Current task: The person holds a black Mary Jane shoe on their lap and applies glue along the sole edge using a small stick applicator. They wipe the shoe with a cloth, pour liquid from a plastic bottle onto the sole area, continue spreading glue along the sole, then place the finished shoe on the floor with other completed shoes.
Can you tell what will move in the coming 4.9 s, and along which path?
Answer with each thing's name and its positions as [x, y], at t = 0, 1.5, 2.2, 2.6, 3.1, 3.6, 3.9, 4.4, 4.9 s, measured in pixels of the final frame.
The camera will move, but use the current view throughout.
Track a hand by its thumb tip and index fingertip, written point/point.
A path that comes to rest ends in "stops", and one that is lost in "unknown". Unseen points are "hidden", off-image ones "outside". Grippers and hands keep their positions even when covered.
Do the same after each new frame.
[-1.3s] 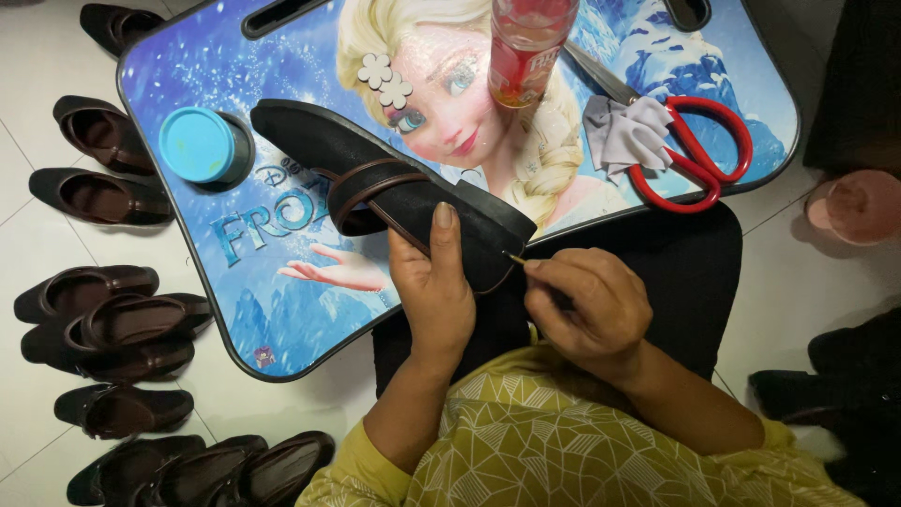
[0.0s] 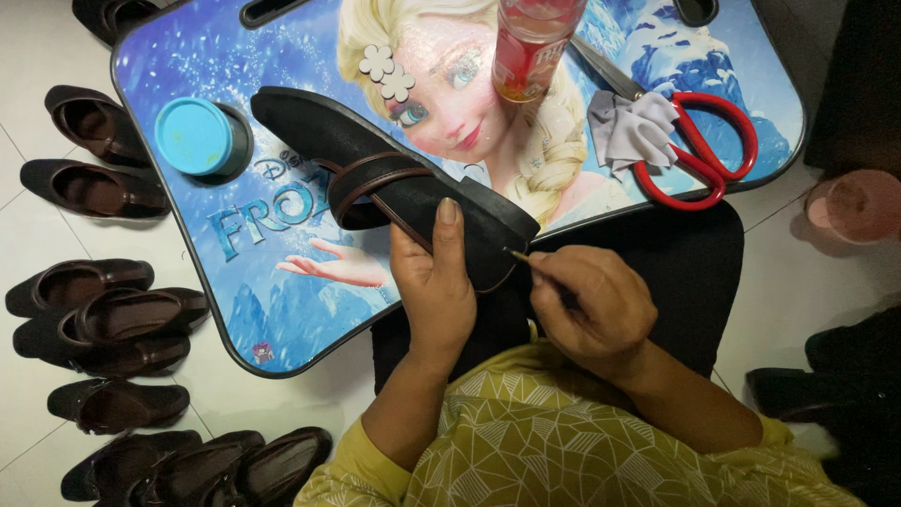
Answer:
black Mary Jane shoe with brown trim: [397, 180] [397, 179] [399, 178] [396, 179] [409, 181] [413, 171] stops
thin stick applicator: [527, 259] [525, 264] [520, 256] [548, 248] [548, 243] [535, 255] [538, 250] stops
left hand: [448, 209]/[446, 196] [451, 209]/[449, 199] [459, 211]/[457, 203] [454, 211]/[452, 197] [527, 278]/[443, 183] [518, 263]/[446, 191] stops
right hand: [540, 267]/[543, 259] [540, 269]/[542, 258] [534, 272]/[530, 257] [562, 261]/[562, 247] [565, 260]/[571, 247] [554, 265]/[561, 254] [551, 263]/[556, 253] stops

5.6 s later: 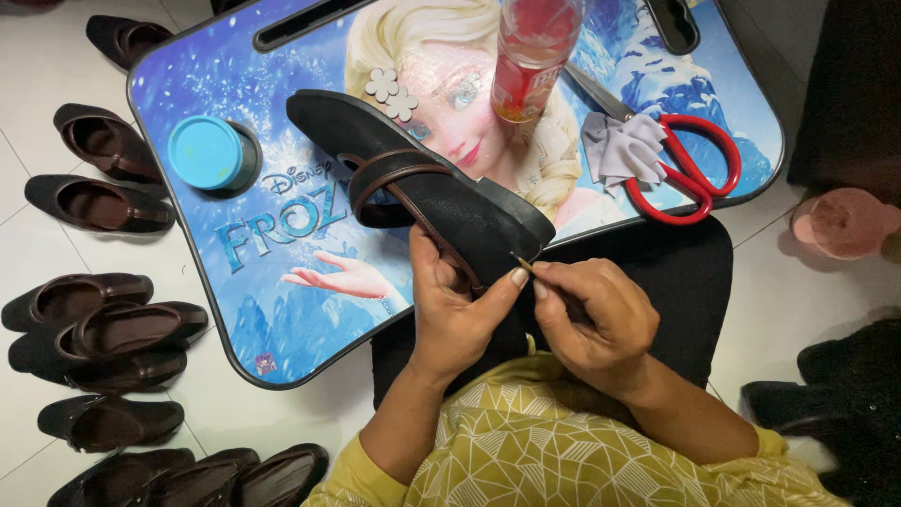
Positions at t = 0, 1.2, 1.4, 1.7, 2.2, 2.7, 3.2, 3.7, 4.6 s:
black Mary Jane shoe with brown trim: [420, 183] [420, 183] [419, 183] [420, 184] [421, 182] [413, 182] [399, 162] [402, 156] [404, 166]
thin stick applicator: [529, 266] [533, 269] [535, 268] [538, 265] [538, 258] [571, 145] hidden hidden hidden
plastic bottle with red label and yellow cap: [534, 49] [534, 49] [534, 49] [534, 49] [534, 49] [534, 49] [514, 54] [643, 43] [588, 60]
left hand: [517, 272]/[457, 204] [520, 272]/[461, 207] [519, 272]/[460, 207] [521, 271]/[460, 207] [522, 270]/[463, 205] [520, 273]/[451, 198] [505, 262]/[442, 175] [519, 250]/[455, 163] [510, 272]/[451, 186]
right hand: [547, 273]/[552, 263] [547, 276]/[555, 269] [549, 277]/[555, 270] [551, 273]/[557, 266] [552, 270]/[555, 260] [585, 135]/[594, 103] [504, 97]/outside [620, 119]/[595, 91] [588, 110]/[591, 28]

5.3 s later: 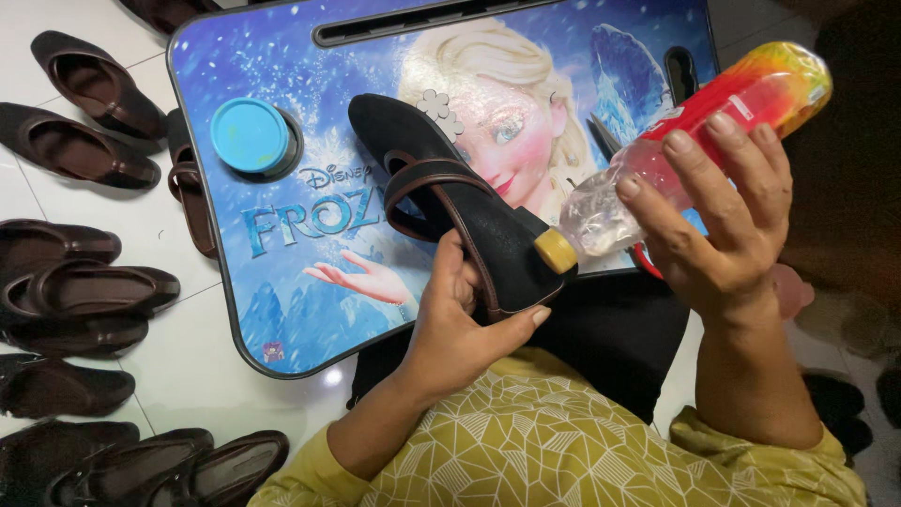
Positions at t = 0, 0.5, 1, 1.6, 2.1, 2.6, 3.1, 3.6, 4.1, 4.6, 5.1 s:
black Mary Jane shoe with brown trim: [456, 199] [453, 201] [447, 213] [413, 240] [339, 219] [276, 214] [272, 216] [333, 268] [323, 255] [327, 240] [486, 242]
plastic bottle with red label and yellow cap: [686, 158] [680, 159] [653, 142] [614, 48] [635, 63] stops
small light grey cloth: [636, 211] [636, 211] [636, 211] [636, 211] [636, 211] [624, 199] [687, 165] [432, 217] [517, 311] [498, 312] [561, 312]
left hand: [539, 313]/[500, 227] [540, 315]/[500, 232] [522, 337]/[486, 250] [433, 374]/[413, 287] [280, 333]/[306, 240] [118, 281]/[134, 223] [122, 285]/[162, 216] [124, 323]/[189, 235] [154, 269]/[191, 222] [163, 278]/[205, 205] [459, 321]/[461, 219]
right hand: [634, 202]/[619, 184] [629, 208]/[613, 194] [623, 154]/[697, 88] [624, 70]/[677, 17] [648, 132]/[698, 71] [621, 215]/[633, 195] [706, 178]/[712, 168] [467, 242]/[454, 217] [540, 312]/[531, 303] [532, 324]/[518, 307] [549, 312]/[573, 324]

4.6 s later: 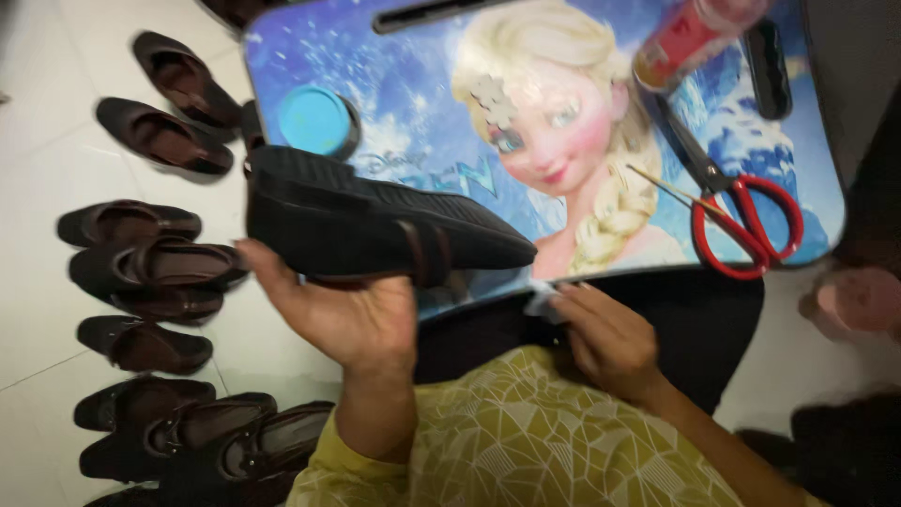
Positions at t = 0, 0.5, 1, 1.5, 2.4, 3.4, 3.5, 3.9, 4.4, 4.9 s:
black Mary Jane shoe with brown trim: [383, 223] [538, 228] [489, 196] [476, 217] [555, 265] [485, 212] [485, 212] [486, 213] [470, 246] [474, 247]
thin stick applicator: [670, 190] [670, 190] [670, 190] hidden hidden [624, 226] [590, 264] [565, 292] [617, 285] [632, 271]
small light grey cloth: [546, 300] [611, 296] [737, 210] [633, 219] [715, 123] [746, 151] stops
left hand: [242, 252]/[277, 187] [508, 305]/[513, 205] [580, 348]/[582, 313] [508, 363]/[492, 342] [520, 385]/[512, 358] [468, 281]/[482, 284] [473, 283]/[486, 285] [481, 283]/[494, 279] [539, 281]/[526, 259] [556, 276]/[555, 259]
right hand: [581, 314]/[567, 296] [600, 300]/[626, 313] [775, 188]/[766, 170] [611, 236]/[636, 192] [713, 117]/[721, 106] [629, 235]/[634, 221] [598, 274]/[604, 261] [580, 301]/[578, 285] [623, 298]/[633, 279] [632, 280]/[639, 266]

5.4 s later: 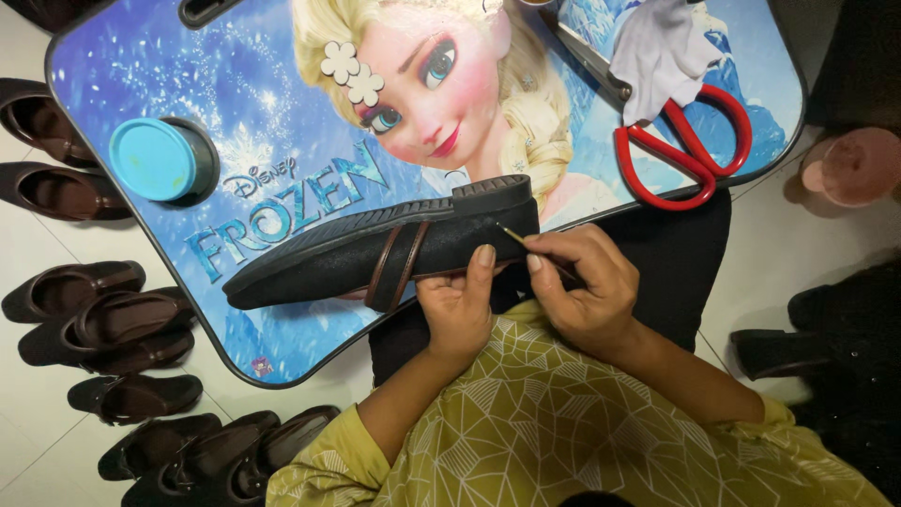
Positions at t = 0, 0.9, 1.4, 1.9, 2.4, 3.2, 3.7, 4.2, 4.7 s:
thin stick applicator: [529, 245] [534, 228] [531, 229] [526, 234] [525, 240] [504, 244] [514, 240] [508, 248] [541, 231]
left hand: [488, 254]/[488, 240] [482, 256]/[476, 238] [484, 257]/[477, 239] [482, 259]/[471, 241] [485, 259]/[478, 239] [485, 259]/[476, 241] [489, 259]/[485, 243] [490, 259]/[489, 247] [445, 260]/[423, 230]
right hand: [535, 252]/[539, 239] [547, 235]/[543, 223] [547, 232]/[541, 221] [540, 239]/[536, 226] [539, 247]/[535, 233] [523, 258]/[517, 242] [533, 253]/[526, 239] [529, 254]/[523, 243] [552, 243]/[553, 223]

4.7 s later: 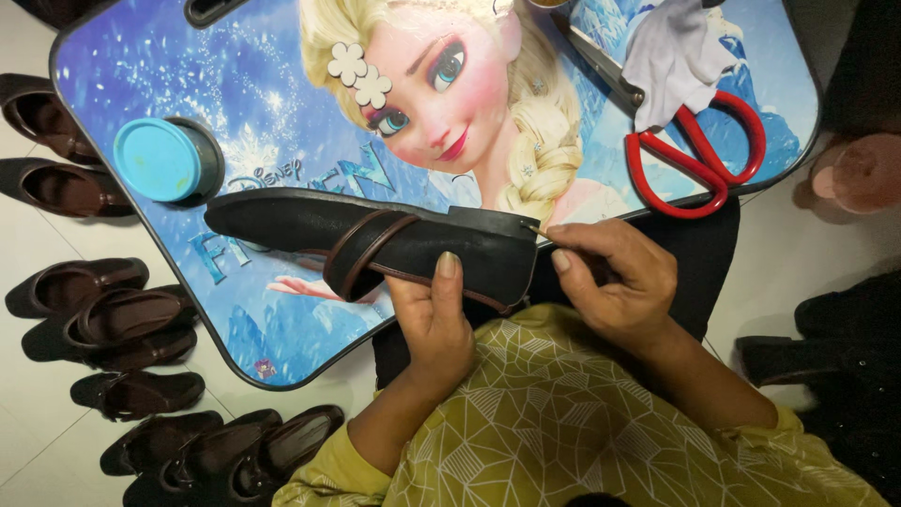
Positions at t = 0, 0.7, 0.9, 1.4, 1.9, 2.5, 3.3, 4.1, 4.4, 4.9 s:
thin stick applicator: [549, 237] [519, 260] [527, 247] [526, 252] [511, 268] [521, 251] [523, 259] [517, 256] [522, 249] [524, 244]
left hand: [451, 264]/[429, 234] [464, 264]/[449, 233] [461, 265]/[442, 231] [459, 266]/[438, 231] [459, 266]/[438, 233] [459, 266]/[438, 234] [456, 266]/[433, 232] [458, 266]/[438, 233] stops
right hand: [560, 249]/[561, 229] [539, 265]/[537, 255] [545, 255]/[542, 242] [545, 260]/[542, 246] [535, 273]/[524, 262] [549, 259]/[537, 245] [548, 267]/[537, 256] [541, 264]/[530, 250] [546, 257]/[537, 242] [547, 255]/[539, 240]

